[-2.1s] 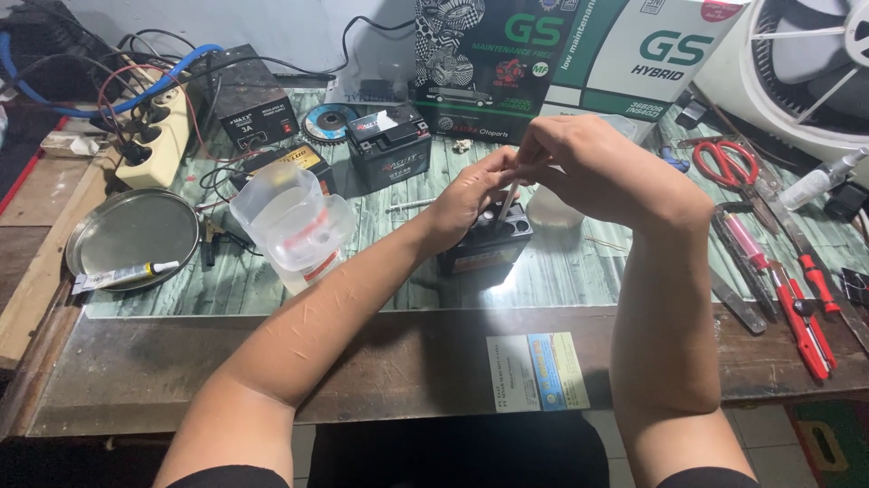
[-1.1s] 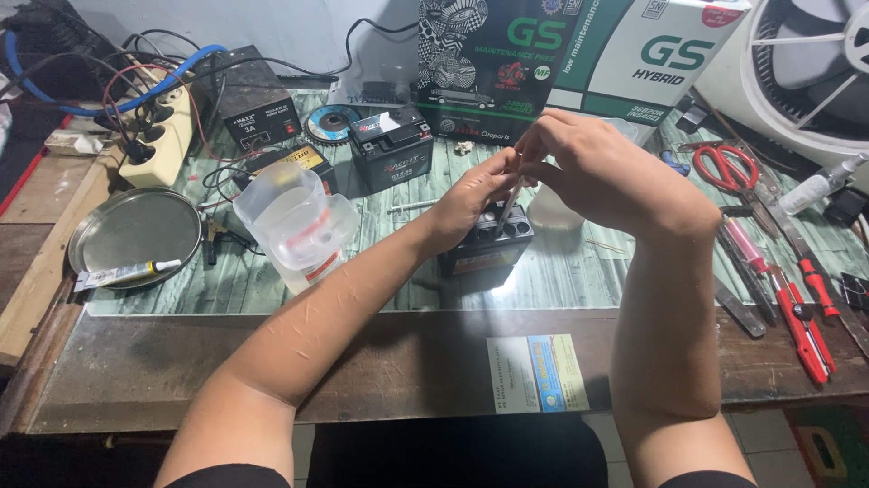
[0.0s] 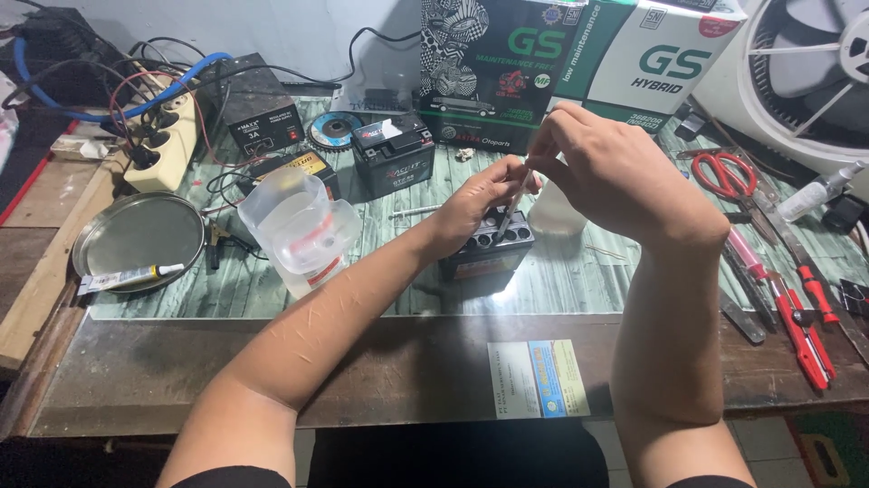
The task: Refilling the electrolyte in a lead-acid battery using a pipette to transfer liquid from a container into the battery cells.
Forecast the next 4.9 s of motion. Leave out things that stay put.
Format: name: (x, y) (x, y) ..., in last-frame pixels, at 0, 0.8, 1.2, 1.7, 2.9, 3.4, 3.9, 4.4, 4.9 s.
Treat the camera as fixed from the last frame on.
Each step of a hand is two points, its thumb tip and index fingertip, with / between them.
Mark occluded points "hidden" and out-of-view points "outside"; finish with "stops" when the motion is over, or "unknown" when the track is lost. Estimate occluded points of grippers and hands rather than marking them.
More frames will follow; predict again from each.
thin clear syringe: (513, 206) (515, 204) (516, 203) (522, 195) (543, 155) (686, 68) (662, 71) (653, 91) (688, 89)
left hand: (512, 181)/(536, 182) (518, 184)/(532, 189) (517, 184)/(533, 193) (522, 186)/(532, 183) (546, 188)/(560, 179) (518, 179)/(503, 156) (515, 183)/(502, 161) (509, 178)/(501, 163) (491, 181)/(497, 163)
right hand: (532, 160)/(547, 158) (540, 152)/(561, 149) (549, 136)/(574, 137) (556, 131)/(576, 134) (528, 167)/(577, 37) (701, 40)/outside (680, 47)/(704, 43) (669, 62)/(686, 14) (709, 52)/(719, 3)

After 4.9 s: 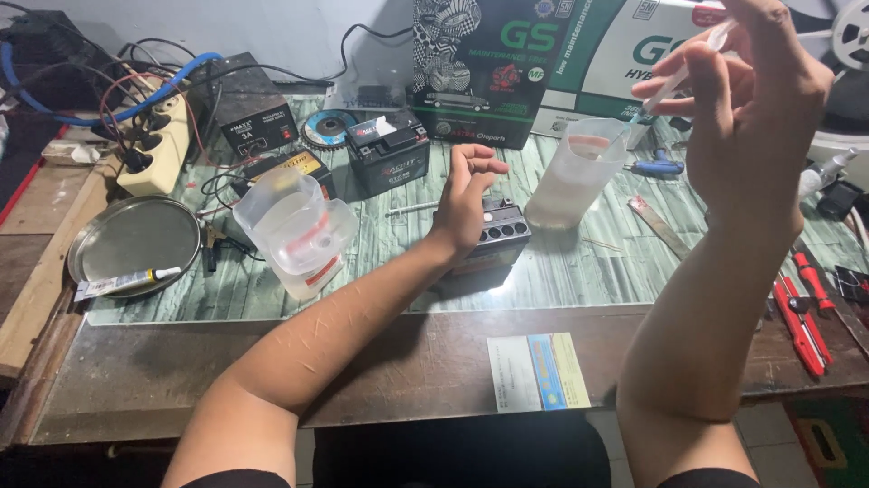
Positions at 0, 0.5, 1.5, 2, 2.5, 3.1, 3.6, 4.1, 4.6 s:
thin clear syringe: (675, 81) (549, 185) (533, 202) (510, 201) (532, 206) hidden hidden hidden hidden
left hand: (485, 178)/(490, 159) (477, 175)/(488, 162) (480, 174)/(492, 164) (504, 173)/(504, 164) (519, 181)/(520, 169) (528, 179)/(530, 179) (534, 181)/(532, 178) (536, 181)/(533, 169) (544, 177)/(535, 169)
right hand: (694, 44)/outside (576, 164)/(591, 125) (551, 186)/(558, 158) (514, 202)/(516, 184) (512, 197)/(517, 194) (518, 202)/(532, 201) (526, 204)/(534, 201) (520, 206)/(536, 198) (519, 207)/(535, 197)

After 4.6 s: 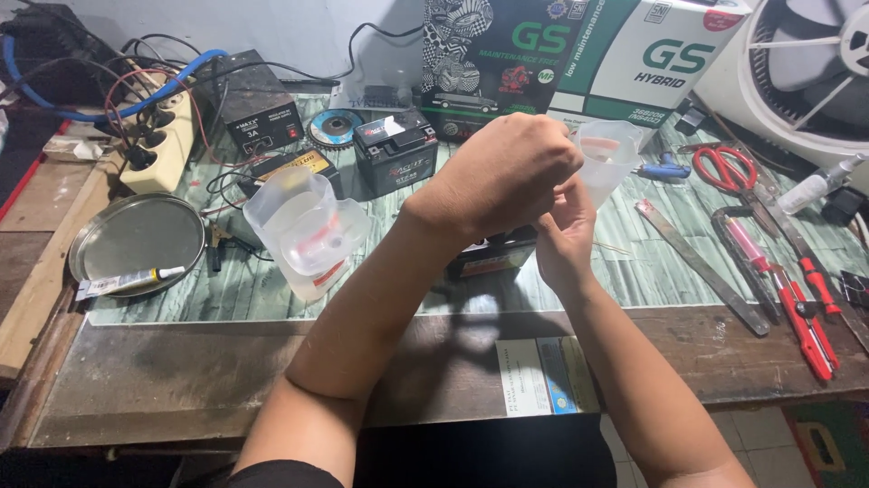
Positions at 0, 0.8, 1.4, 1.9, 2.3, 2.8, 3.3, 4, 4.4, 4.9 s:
thin clear syringe: hidden hidden hidden hidden hidden (655, 218) (675, 136) (666, 136) (685, 137) (574, 195)
left hand: (559, 179)/(550, 170) (566, 168)/(557, 162) (575, 154)/(574, 163) (570, 141)/(574, 157) (609, 144)/(586, 157) (649, 202)/(724, 145) (624, 206)/(661, 128) (590, 147)/(579, 86) (577, 134)/(560, 87) (539, 134)/(550, 98)
right hand: (531, 208)/(546, 199) (534, 208)/(546, 200) (543, 212)/(544, 195) (538, 210)/(543, 181) (544, 210)/(574, 186) (627, 187)/(756, 168) (679, 114)/(834, 71) (685, 110)/(728, 99) (722, 121)/(733, 124) (594, 183)/(611, 171)

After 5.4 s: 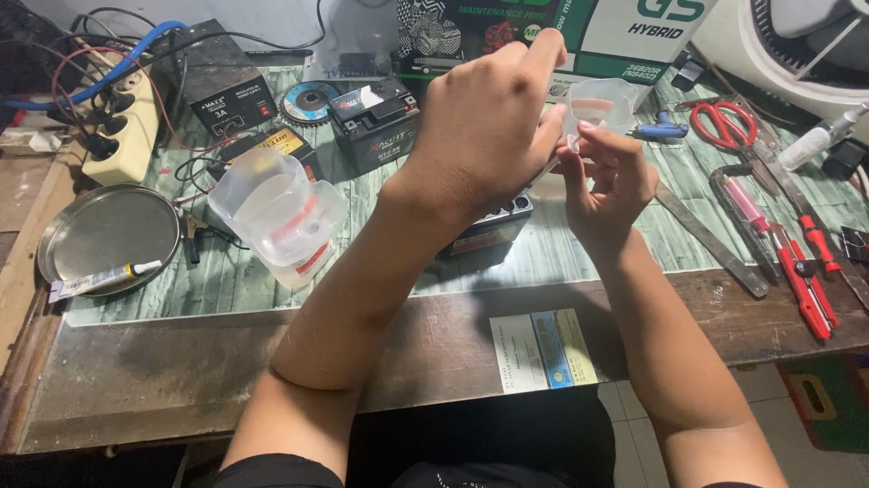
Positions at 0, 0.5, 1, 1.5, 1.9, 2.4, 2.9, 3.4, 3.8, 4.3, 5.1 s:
left hand: (557, 112)/(549, 71) (543, 125)/(543, 130) (516, 151)/(524, 142) (545, 142)/(531, 147) (544, 141)/(535, 149) (537, 129)/(535, 140) (543, 140)/(547, 136) (548, 137)/(538, 134) (548, 140)/(543, 137) (546, 140)/(552, 133) (562, 123)/(571, 121)
right hand: (565, 151)/(585, 133) (538, 164)/(563, 145) (520, 169)/(543, 150) (530, 169)/(548, 162) (531, 168)/(550, 162) (527, 169)/(550, 158) (532, 170)/(552, 162) (545, 155)/(550, 151) (538, 165)/(557, 160) stops

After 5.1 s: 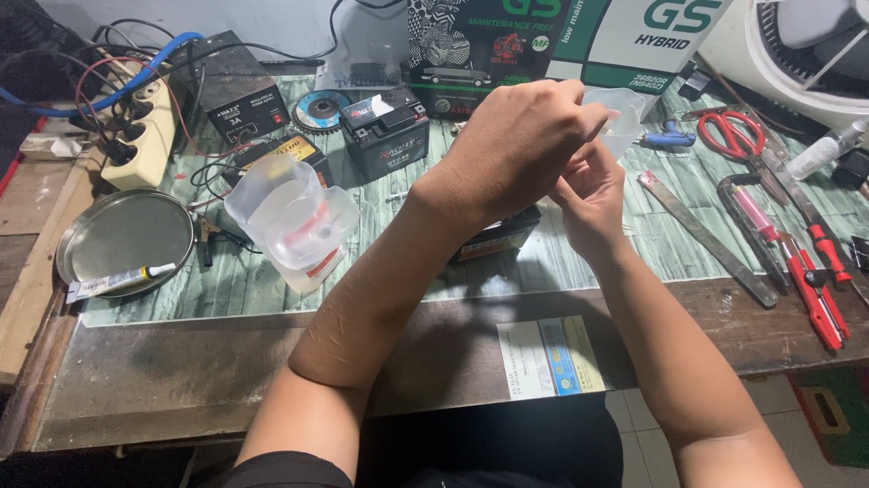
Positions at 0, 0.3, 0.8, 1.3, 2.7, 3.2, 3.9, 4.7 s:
thin clear syringe: hidden hidden hidden hidden hidden (694, 105) (710, 60) (688, 100)
left hand: (571, 134)/(580, 131) (566, 133)/(575, 131) (569, 127)/(587, 119) (574, 115)/(595, 106) (599, 102)/(595, 98) (588, 90)/(706, 9) (566, 37)/(575, 44) (563, 229)/(536, 148)
right hand: (547, 176)/(567, 171) (545, 179)/(565, 173) (550, 180)/(554, 155) (547, 179)/(558, 164) (547, 175)/(563, 170) (731, 87)/(703, 91) (866, 11)/(733, 41) (710, 73)/(717, 55)

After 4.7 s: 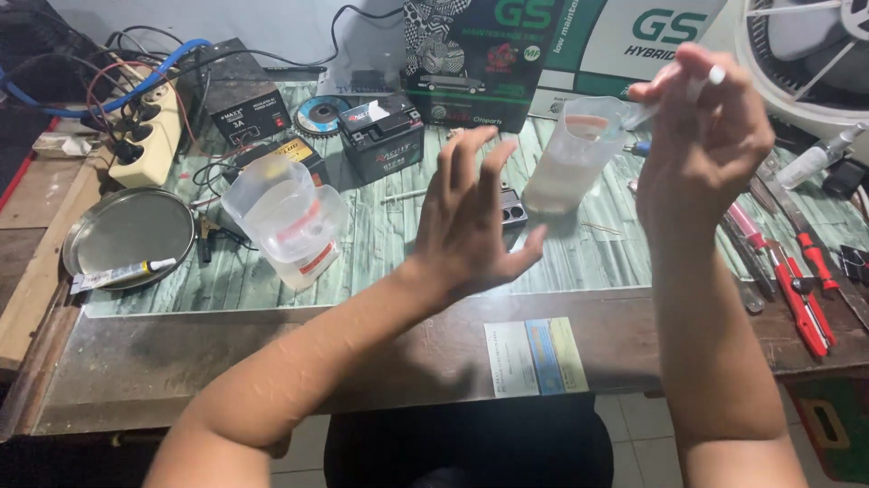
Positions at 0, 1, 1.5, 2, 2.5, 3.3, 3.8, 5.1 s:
thin clear syringe: (659, 104) (596, 175) (592, 176) (592, 175) (581, 175) (557, 173) (564, 180) (567, 179)
black battery with six open cells: (505, 221) (480, 210) stops
left hand: (542, 227)/(514, 148) (477, 240)/(439, 174) stops
right hand: (678, 79)/(684, 62) (625, 164)/(623, 140) (619, 167)/(615, 145) (622, 167)/(619, 143) (601, 167)/(597, 143) (555, 167)/(579, 140) (591, 161)/(577, 157) (586, 166)/(571, 126)

